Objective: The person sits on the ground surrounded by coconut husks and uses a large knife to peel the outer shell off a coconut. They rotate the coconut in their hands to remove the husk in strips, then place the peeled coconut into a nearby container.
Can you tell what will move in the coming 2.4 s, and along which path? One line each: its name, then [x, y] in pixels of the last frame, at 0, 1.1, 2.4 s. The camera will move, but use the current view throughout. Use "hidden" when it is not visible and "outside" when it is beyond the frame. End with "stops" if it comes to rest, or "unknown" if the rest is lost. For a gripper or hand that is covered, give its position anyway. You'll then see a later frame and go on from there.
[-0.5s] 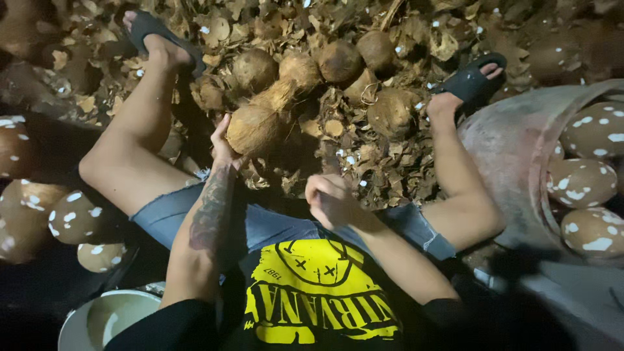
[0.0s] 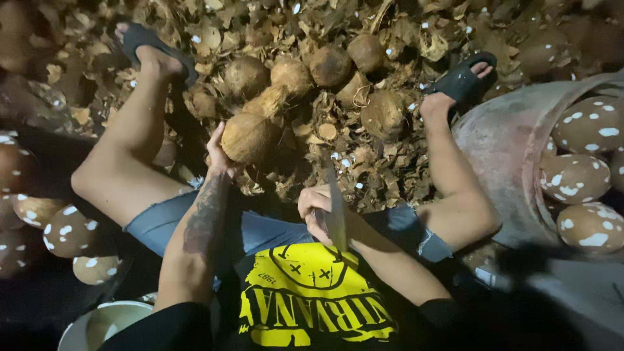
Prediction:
large knife: [335, 207] [339, 198] [289, 165]

